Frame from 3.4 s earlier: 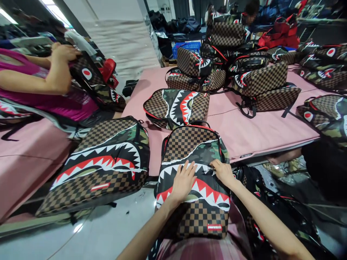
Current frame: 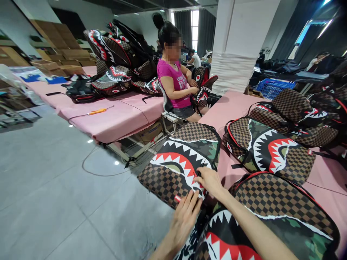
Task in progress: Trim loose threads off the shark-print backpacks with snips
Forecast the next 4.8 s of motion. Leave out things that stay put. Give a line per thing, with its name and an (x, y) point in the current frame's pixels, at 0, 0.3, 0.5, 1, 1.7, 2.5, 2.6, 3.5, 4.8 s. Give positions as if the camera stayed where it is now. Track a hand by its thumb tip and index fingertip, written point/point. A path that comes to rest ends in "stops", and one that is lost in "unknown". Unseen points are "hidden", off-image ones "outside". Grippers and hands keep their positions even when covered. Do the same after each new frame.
checkered shark-print backpack: (266, 227) (266, 227) (266, 227) (266, 227) (266, 227) outside outside outside outside
left hand: (192, 209)/(202, 199) (195, 224)/(203, 211) (195, 223)/(203, 212) (196, 221)/(202, 215) (195, 220)/(205, 209) (251, 189)/(245, 178) unknown
right hand: (196, 176)/(197, 172) (198, 193)/(196, 194) (198, 194)/(196, 195) (198, 196)/(195, 197) (209, 164)/(205, 161) outside/(326, 247) outside/(322, 249) outside outside/(322, 251)

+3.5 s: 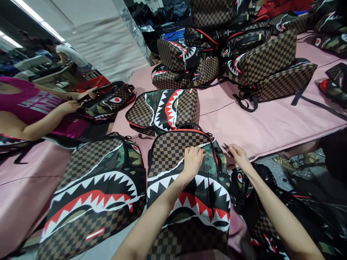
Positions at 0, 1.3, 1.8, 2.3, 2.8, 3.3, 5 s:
checkered shark-print backpack: (190, 189) (190, 192) (190, 191) (191, 192) (191, 191) (190, 191) (178, 205)
small black thread snips: (228, 150) (213, 153) (213, 153) (213, 153) (212, 153) (231, 147) (214, 177)
left hand: (205, 153)/(204, 152) (205, 151)/(203, 153) (204, 152)/(203, 153) (204, 151)/(203, 152) (204, 151)/(203, 152) (198, 160)/(198, 168) (149, 176)/(152, 173)
right hand: (230, 147)/(226, 149) (213, 155)/(211, 153) (215, 155)/(213, 152) (214, 156)/(212, 153) (213, 155)/(211, 152) (228, 149)/(225, 148) (209, 177)/(217, 178)

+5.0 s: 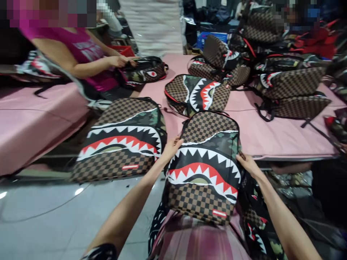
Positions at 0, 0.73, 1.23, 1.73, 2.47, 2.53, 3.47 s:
checkered shark-print backpack: (205, 166) (217, 175) (233, 178) (215, 175) (211, 165) (211, 164) (207, 174)
small black thread snips: (240, 154) (264, 154) (273, 158) (253, 150) (252, 180) (252, 180) (226, 155)
left hand: (184, 138)/(183, 138) (195, 144)/(191, 143) (213, 145)/(210, 151) (192, 137)/(190, 139) (173, 167)/(179, 175) (174, 164)/(179, 171) (208, 163)/(206, 161)
right hand: (237, 152)/(240, 156) (256, 157)/(260, 162) (263, 156)/(268, 159) (244, 148)/(246, 149) (241, 183)/(244, 187) (240, 182)/(242, 186) (225, 154)/(221, 154)

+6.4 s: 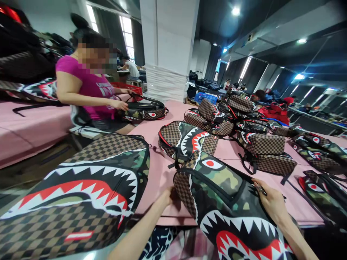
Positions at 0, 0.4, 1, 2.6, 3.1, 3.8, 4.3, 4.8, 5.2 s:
checkered shark-print backpack: (230, 209) (232, 182) (221, 192) (232, 222) (249, 230) (240, 225) (244, 214) (204, 247) outside
small black thread snips: (261, 188) (293, 195) (245, 174) outside outside outside outside outside (220, 258)
right hand: (257, 185)/(252, 179) (283, 184)/(276, 183) (258, 167)/(242, 157) outside outside outside (309, 225)/(300, 216) (249, 253)/(238, 234) outside/(211, 255)

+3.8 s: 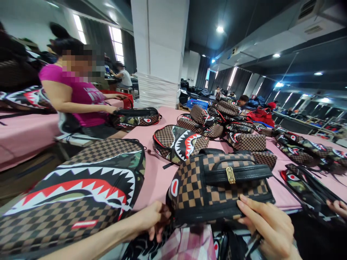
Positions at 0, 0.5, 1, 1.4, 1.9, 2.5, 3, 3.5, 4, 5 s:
checkered shark-print backpack: (220, 191) (223, 186) (195, 213) (187, 247) (178, 249) (211, 240) (211, 227) (207, 225) (206, 227) (205, 227)
small black thread snips: (253, 243) (278, 195) (235, 214) (207, 222) (197, 233) (245, 229) (236, 205) (216, 203) (212, 199) (206, 199)
left hand: (177, 215)/(166, 222) (185, 215)/(185, 210) (208, 209)/(202, 209) (191, 209)/(198, 201) (189, 209)/(193, 205) (200, 209)/(204, 207) (201, 202)/(203, 206) (201, 201)/(205, 204) (200, 202)/(202, 206) (200, 202)/(203, 205)
right hand: (248, 215)/(240, 205) (261, 183)/(255, 178) (225, 208)/(218, 198) (199, 233)/(200, 222) (185, 241)/(193, 243) (232, 230)/(234, 231) (229, 209)/(229, 193) (220, 202)/(219, 201) (213, 198)/(215, 199) (213, 194)/(215, 202)

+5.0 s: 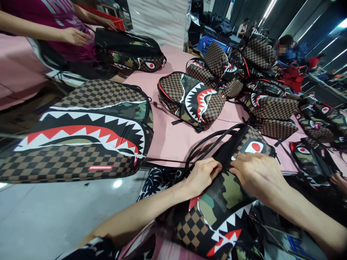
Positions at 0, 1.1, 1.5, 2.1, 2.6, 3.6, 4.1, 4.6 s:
checkered shark-print backpack: (225, 194) (224, 195) (229, 198) (222, 196) (207, 184) (200, 188) (178, 176) (221, 184)
small black thread snips: (229, 168) (250, 190) (259, 198) (242, 211) (227, 217) (208, 205) hidden hidden
left hand: (220, 169)/(222, 171) (216, 159)/(218, 169) (244, 182)/(245, 179) (231, 177)/(228, 173) (197, 207)/(193, 207) (189, 193)/(192, 186) (143, 155)/(148, 158) (183, 160)/(182, 161)
right hand: (240, 165)/(241, 173) (234, 164)/(237, 168) (253, 198)/(252, 187) (235, 201)/(237, 208) (224, 207)/(218, 209) (215, 195)/(207, 192) unknown

